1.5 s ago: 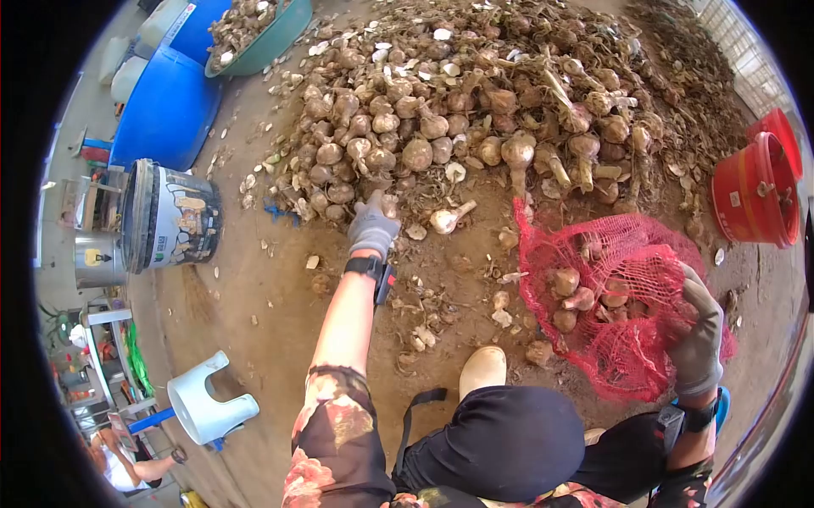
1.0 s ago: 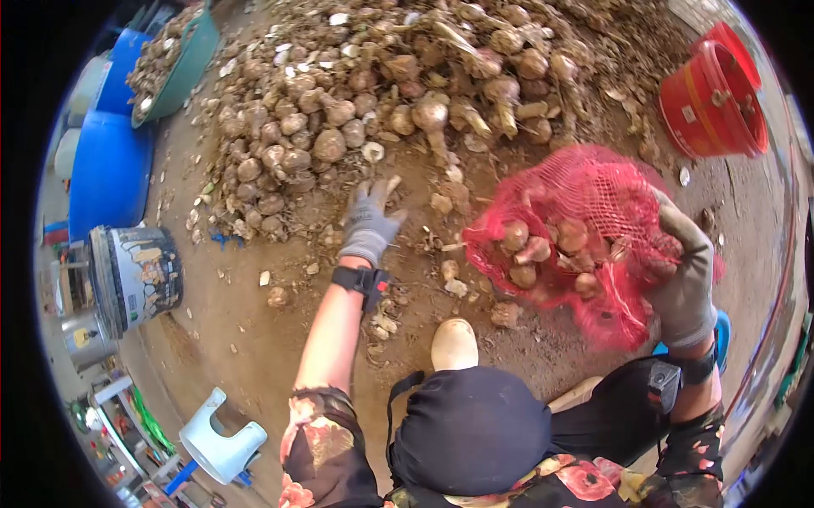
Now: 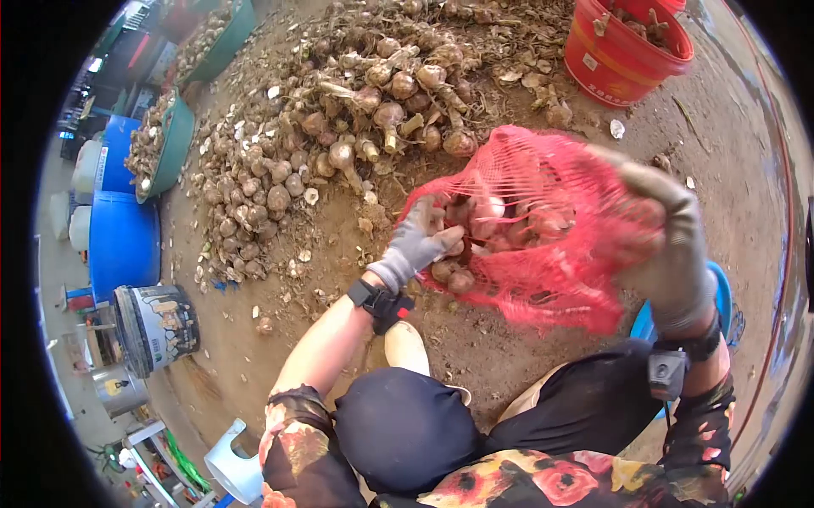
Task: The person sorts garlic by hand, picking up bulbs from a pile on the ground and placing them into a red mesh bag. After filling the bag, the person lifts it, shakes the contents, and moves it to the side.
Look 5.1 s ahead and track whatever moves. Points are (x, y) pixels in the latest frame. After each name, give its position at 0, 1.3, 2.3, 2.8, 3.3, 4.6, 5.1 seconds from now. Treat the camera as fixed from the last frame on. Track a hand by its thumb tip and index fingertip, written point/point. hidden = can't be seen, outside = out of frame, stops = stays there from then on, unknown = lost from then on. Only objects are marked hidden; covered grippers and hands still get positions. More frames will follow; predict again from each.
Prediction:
red mesh bag: (534, 229) (310, 247) (262, 250) (257, 238) (238, 240) (316, 241) (256, 248)
round garlic bulb: hidden hidden (281, 215) (281, 215) (281, 215) (281, 215) (299, 217)
left hand: (460, 237)/(443, 204) (263, 296)/(264, 283) (258, 243)/(252, 225) (284, 217)/(274, 199) (267, 245)/(256, 211) (303, 326)/(306, 329) (299, 222)/(299, 211)
right hand: (628, 175)/(590, 156) (249, 141)/(245, 142) (274, 175)/(273, 172) (269, 189)/(268, 182) (260, 185)/(244, 183) (331, 135)/(324, 122) (268, 164)/(266, 158)

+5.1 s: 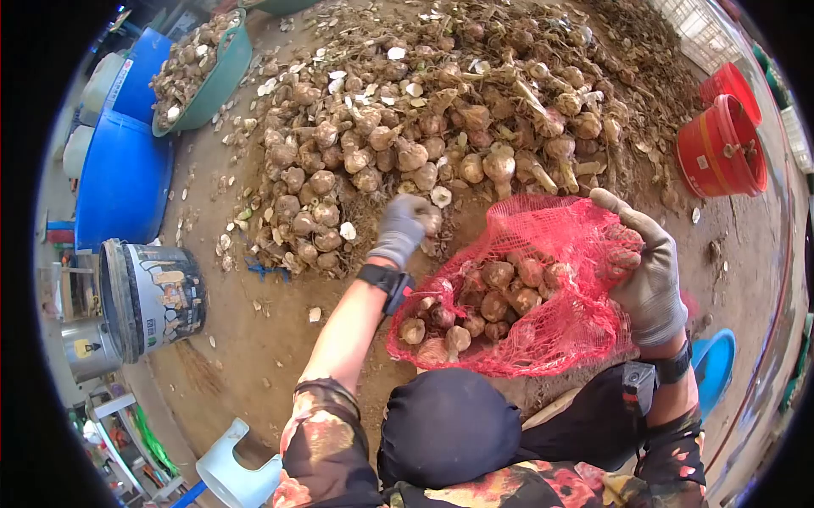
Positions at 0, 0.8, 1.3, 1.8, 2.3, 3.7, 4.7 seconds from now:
red mesh bag: (528, 290) (484, 294) (492, 298) (501, 303) (495, 299) (476, 298) (493, 291)
bunch of garlic bulbs: hidden (307, 227) (353, 254) hidden hidden hidden hidden
left hand: (427, 226)/(428, 212) (325, 228)/(289, 208) (365, 261)/(357, 227) (341, 234)/(323, 205) (406, 278)/(388, 230) (297, 234)/(259, 214) (342, 325)/(331, 315)
right hand: (627, 208)/(596, 187) (594, 211)/(563, 195) (608, 216)/(577, 197) (613, 229)/(586, 205) (601, 218)/(577, 198) (600, 228)/(585, 199) (621, 221)/(603, 192)

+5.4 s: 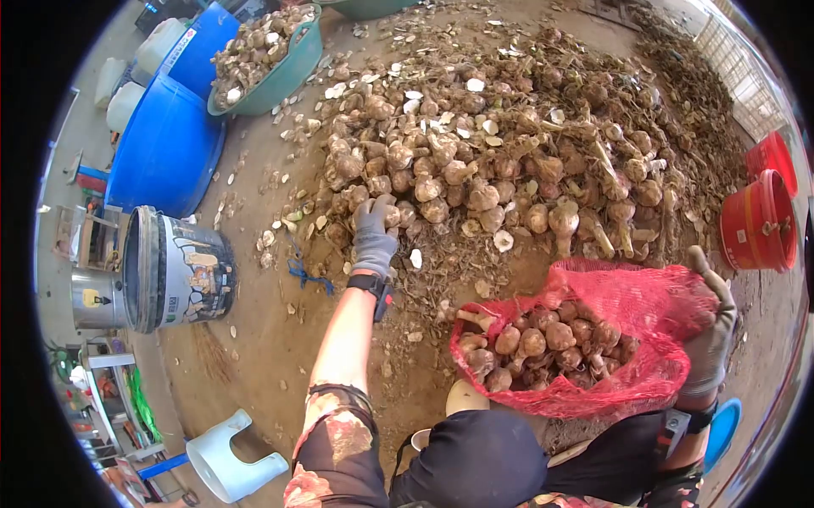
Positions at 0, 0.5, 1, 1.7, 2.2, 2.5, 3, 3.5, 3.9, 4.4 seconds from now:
red mesh bag: (585, 339) (568, 349) (572, 347) (597, 339) (587, 340) (589, 342) (592, 338) (589, 340) (595, 340) (594, 335)
bunch of garlic bulbs: hidden (391, 214) (492, 317) hidden hidden hidden hidden hidden hidden hidden
round garlic bulb: (434, 211) (434, 211) (434, 211) (472, 244) hidden hidden hidden hidden hidden hidden
bunch of garlic bulbs: hidden hidden hidden hidden (428, 193) (429, 217) hidden hidden hidden hidden
left hand: (394, 227)/(389, 196) (395, 224)/(387, 199) (481, 320)/(480, 276) (479, 262)/(474, 228) (448, 212)/(432, 175) (442, 227)/(416, 194) (482, 212)/(471, 178) (485, 226)/(481, 186) (557, 345)/(561, 284) (434, 175)/(439, 135)
right hand: (711, 285)/(701, 262) (659, 291)/(639, 274) (665, 290)/(645, 271) (691, 292)/(675, 273) (692, 293)/(673, 272) (689, 288)/(672, 270) (700, 296)/(682, 272) (699, 290)/(684, 268) (698, 293)/(683, 270) (717, 314)/(720, 293)

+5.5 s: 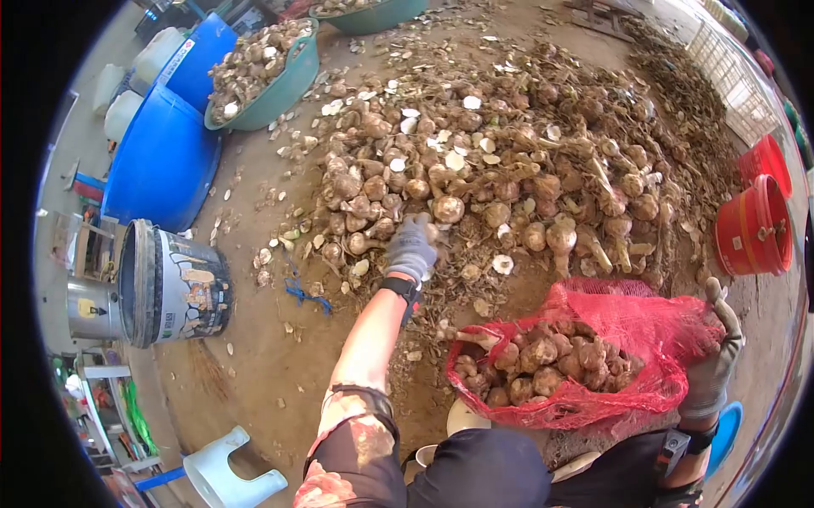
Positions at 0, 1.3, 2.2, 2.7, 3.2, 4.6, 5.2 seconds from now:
red mesh bag: (585, 358) (575, 351) (577, 346) (579, 340) (581, 348) (581, 349) (593, 357)
left hand: (434, 244)/(421, 218) (485, 265)/(473, 223) (489, 284)/(493, 228) (454, 181)/(461, 164) (451, 205)/(442, 194) (456, 240)/(446, 223) (582, 362)/(612, 333)
right hand: (715, 322)/(715, 301) (705, 309)/(701, 288) (696, 307)/(695, 287) (701, 300)/(688, 282) (699, 304)/(685, 284) (703, 304)/(695, 284) (711, 314)/(710, 291)

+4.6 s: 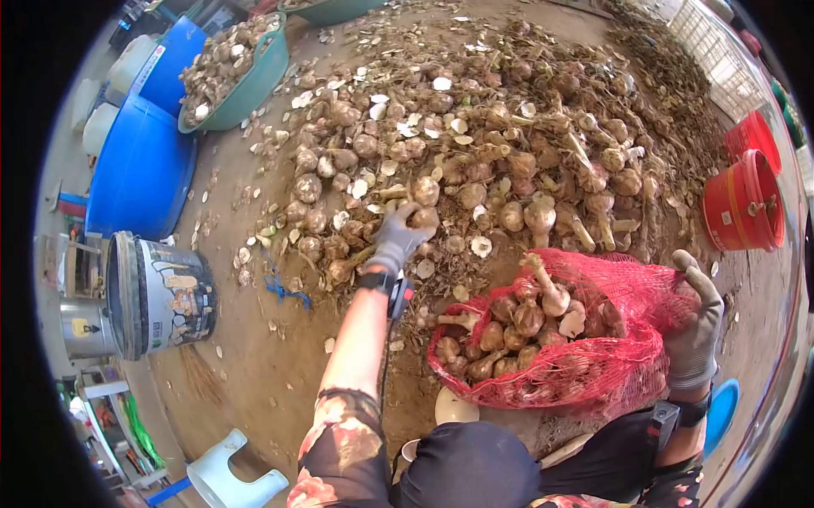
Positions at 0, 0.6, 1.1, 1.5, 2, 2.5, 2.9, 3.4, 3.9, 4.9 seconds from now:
red mesh bag: (562, 334) (576, 342) (553, 329) (544, 332) (541, 336) (567, 336) (559, 332) (558, 335) (569, 342) (588, 345)
bunch of garlic bulbs: hidden hidden hidden (320, 221) (337, 252) hidden hidden hidden hidden hidden
bunch of garlic bulbs with stalks: hidden hidden hidden hidden hidden hidden hidden (392, 215) (479, 303) hidden
left hand: (430, 225)/(419, 208) (565, 347)/(596, 316) (331, 208)/(295, 196) (337, 229)/(317, 211) (330, 237)/(333, 228) (497, 325)/(506, 297) (369, 247)/(356, 237) (382, 233)/(378, 218) (477, 321)/(492, 295) (485, 321)/(492, 278)
right hand: (692, 284)/(683, 262) (702, 294)/(700, 270) (693, 285)/(697, 259) (672, 273)/(673, 245) (660, 289)/(660, 263) (697, 283)/(691, 257) (692, 284)/(688, 261) (688, 283)/(674, 265) (686, 289)/(671, 274) (693, 315)/(675, 300)

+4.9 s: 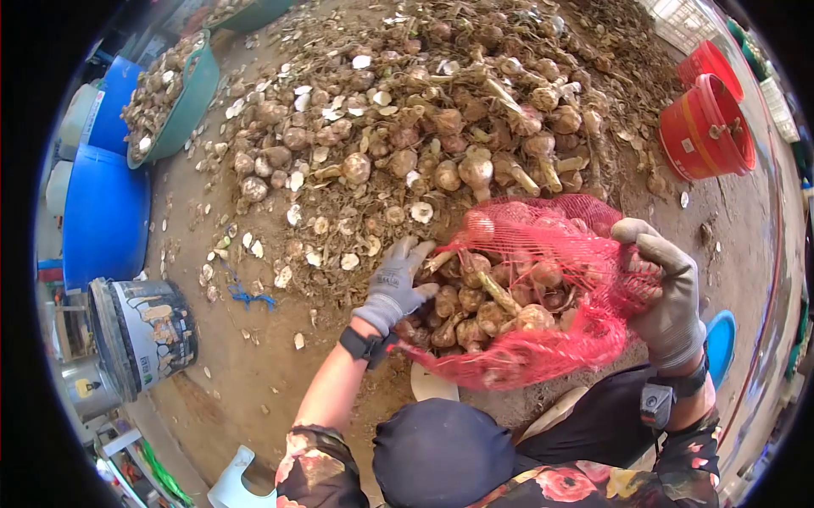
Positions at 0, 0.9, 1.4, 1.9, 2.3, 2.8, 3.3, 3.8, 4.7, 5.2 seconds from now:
red mesh bag: (528, 295) (559, 278) (563, 307) (742, 372) hidden hidden hidden hidden (521, 339) (448, 251)
left hand: (433, 286)/(430, 242) (401, 338)/(393, 334) (373, 381)/(369, 381) outside/(528, 499) unknown
right hand: (651, 243)/(625, 229) (685, 295)/(673, 298) (664, 383)/(647, 352) unknown

